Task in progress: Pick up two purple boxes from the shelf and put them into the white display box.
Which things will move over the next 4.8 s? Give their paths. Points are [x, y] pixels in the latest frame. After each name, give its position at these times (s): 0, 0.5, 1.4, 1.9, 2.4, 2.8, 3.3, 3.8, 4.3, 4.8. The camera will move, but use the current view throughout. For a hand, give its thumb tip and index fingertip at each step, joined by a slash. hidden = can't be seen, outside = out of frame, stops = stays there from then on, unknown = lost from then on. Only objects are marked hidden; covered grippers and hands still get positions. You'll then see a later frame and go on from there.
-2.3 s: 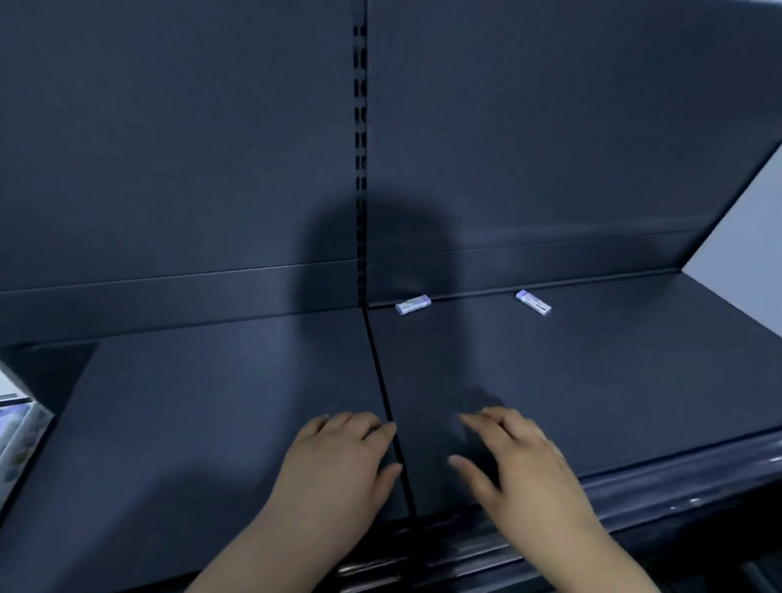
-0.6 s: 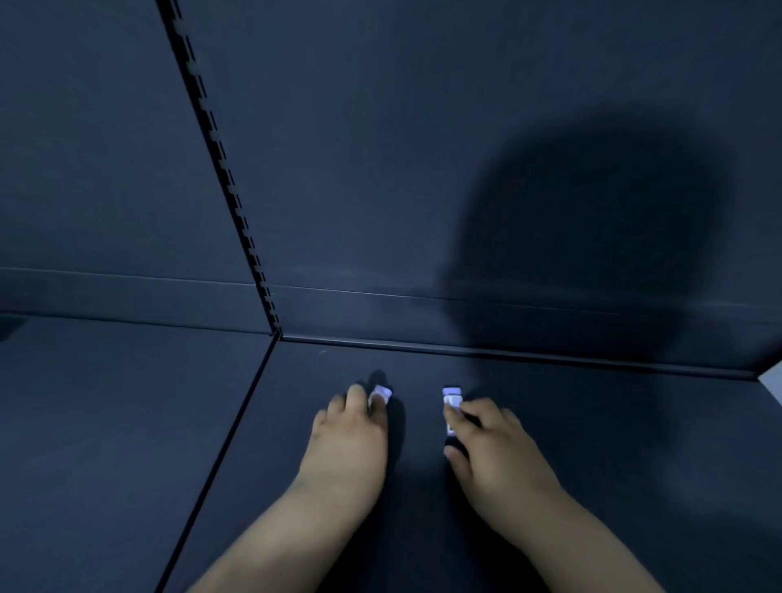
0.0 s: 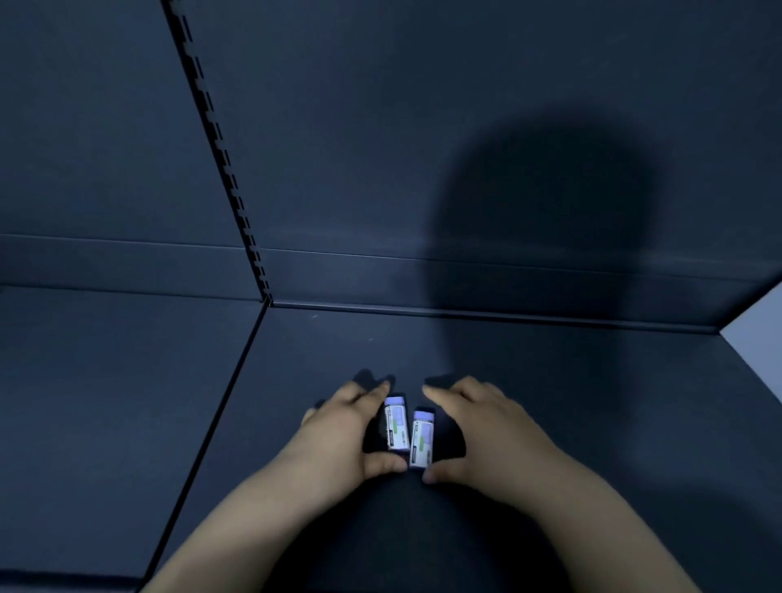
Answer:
small purple eraser box: [396, 423] [388, 427] outside outside outside outside outside stops
small purple eraser box: [422, 439] [421, 428] outside outside outside outside outside stops
left hand: [411, 453]/[393, 365] [405, 465]/[398, 399] outside outside outside outside outside outside outside outside
right hand: [414, 467]/[416, 375] [404, 462]/[409, 407] outside outside outside outside outside outside outside outside

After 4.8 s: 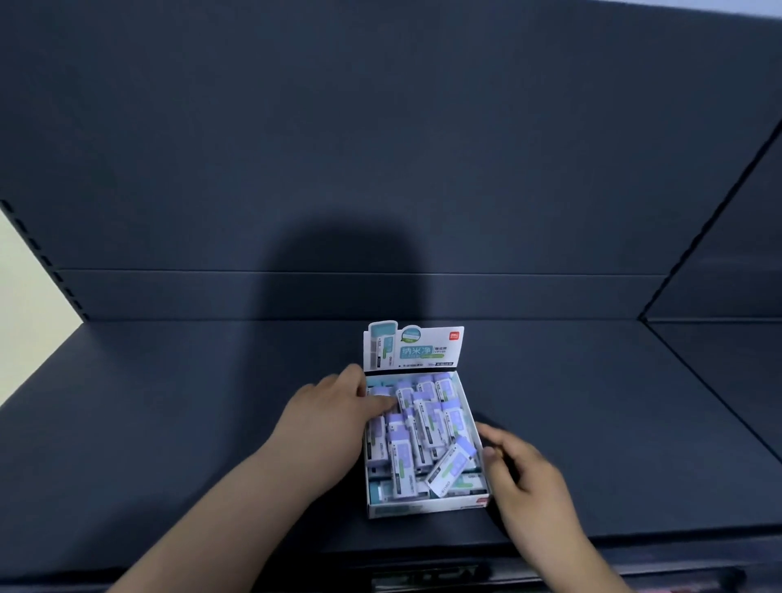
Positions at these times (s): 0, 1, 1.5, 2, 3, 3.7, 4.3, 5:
small purple eraser box: [402, 462] [402, 462] [395, 461] [396, 463] [405, 449] [390, 445] [399, 450] [399, 450]
small purple eraser box: [455, 421] [455, 421] [455, 421] [455, 421] [459, 386] [450, 406] [450, 414] [449, 415]
left hand: [369, 397]/[405, 368] [342, 403]/[396, 364] [395, 422]/[378, 368] [396, 439]/[380, 366] [431, 453]/[408, 383] [402, 417]/[392, 407] [370, 402]/[404, 367] [377, 392]/[420, 366]
right hand: [481, 451]/[462, 429] [479, 454]/[461, 434] [480, 456]/[459, 435] [478, 453]/[461, 430] [446, 381]/[469, 416] [443, 394]/[470, 423] [445, 402]/[474, 432] [445, 402]/[472, 433]

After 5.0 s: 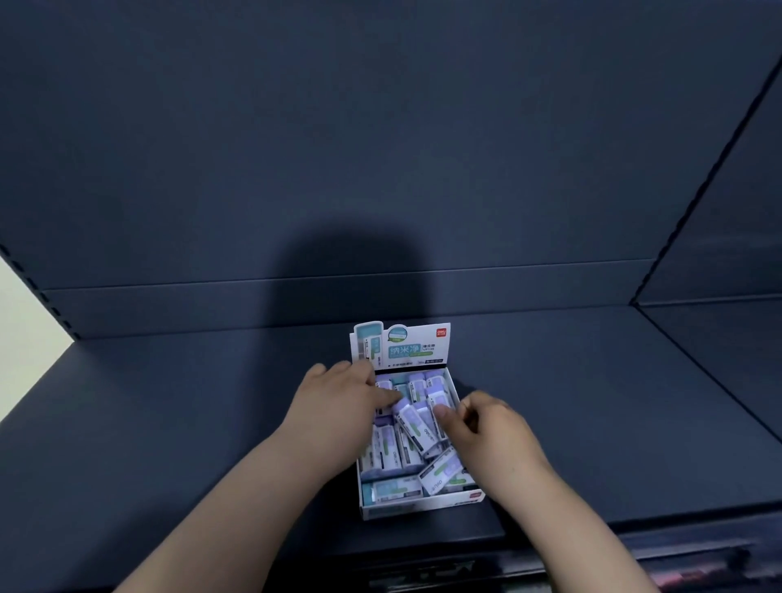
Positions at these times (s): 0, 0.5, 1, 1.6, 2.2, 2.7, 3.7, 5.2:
small purple eraser box: [440, 412] [442, 412] [441, 418] [469, 391] [442, 390] stops
small purple eraser box: [415, 425] [415, 425] [415, 425] [415, 425] [415, 425] [415, 425] [415, 425] [398, 445]
left hand: [367, 393]/[409, 364] [408, 382]/[428, 354] [390, 392]/[430, 373] [413, 380]/[461, 363] [403, 375]/[439, 358] [403, 387]/[435, 367] [357, 381]/[395, 354] [393, 476]/[380, 392]
right hand: [436, 399]/[463, 428] [438, 401]/[462, 430] [439, 405]/[466, 435] [470, 381]/[479, 413] [447, 371]/[459, 398] [440, 373]/[440, 367] [454, 377]/[442, 370] [406, 430]/[402, 388]

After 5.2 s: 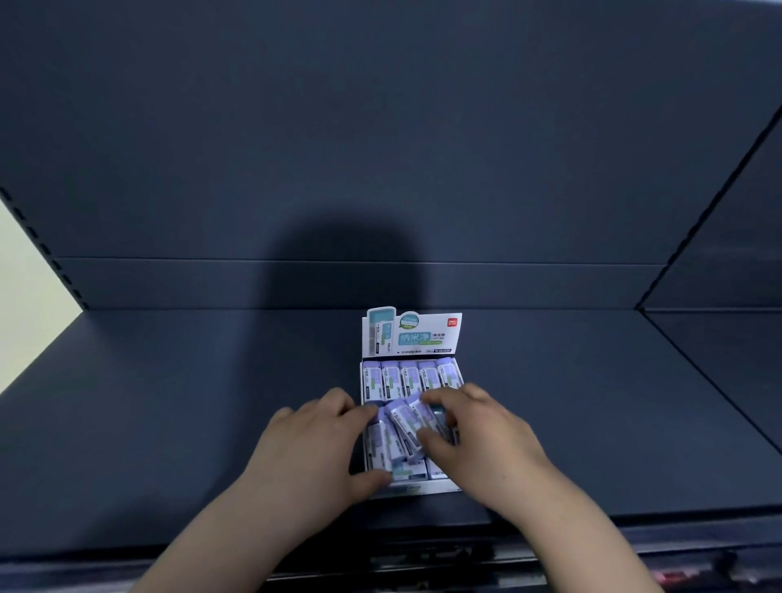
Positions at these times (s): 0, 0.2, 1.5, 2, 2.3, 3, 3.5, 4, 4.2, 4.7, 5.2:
small purple eraser box: [408, 427] [407, 425] [442, 376] [443, 377] [443, 377] [443, 377] [443, 377] [440, 374] [438, 375] [403, 464] [403, 469]
left hand: [401, 458]/[390, 376] [396, 439]/[381, 365] [401, 440]/[382, 369] [403, 442]/[381, 371] [402, 442]/[380, 372] [390, 436]/[371, 368] [398, 433]/[393, 371] [379, 407]/[374, 361] [368, 403]/[374, 363] [399, 445]/[405, 432] [398, 457]/[398, 455]
right hand: [415, 414]/[412, 374] [407, 424]/[410, 372] [423, 403]/[446, 397] [417, 410]/[414, 389] [399, 432]/[398, 433] [387, 445]/[389, 429] [393, 446]/[388, 427] [445, 383]/[457, 369] [441, 389]/[452, 375] [410, 482]/[415, 455] [446, 464]/[453, 458]

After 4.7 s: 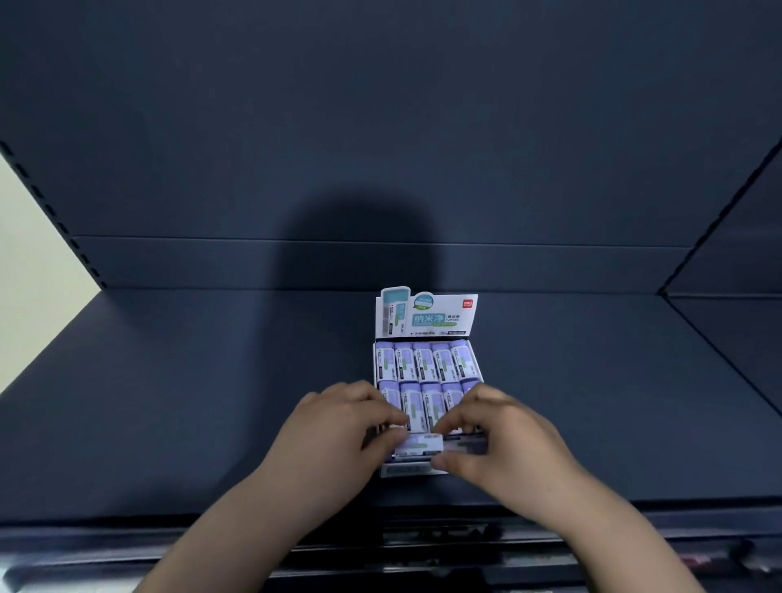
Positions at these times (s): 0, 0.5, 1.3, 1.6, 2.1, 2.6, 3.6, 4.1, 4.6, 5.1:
small purple eraser box: [463, 443] [463, 443] [476, 450] [482, 447] [482, 445] [479, 414] [466, 446] stops
left hand: [413, 425]/[418, 413] [412, 437]/[412, 435] [472, 438]/[465, 411] [468, 438]/[444, 398] [474, 438]/[453, 404] [475, 413]/[460, 405] [412, 428]/[420, 414] [392, 399]/[374, 362] [378, 390]/[381, 382] [377, 399]/[382, 381]
right hand: [424, 461]/[429, 436] [461, 445]/[468, 439] [473, 457]/[493, 432] [474, 458]/[474, 423] [462, 461]/[475, 429] [461, 424]/[474, 412] [462, 434]/[468, 441] [472, 395]/[479, 379] [474, 393]/[460, 385] [479, 393]/[457, 389]

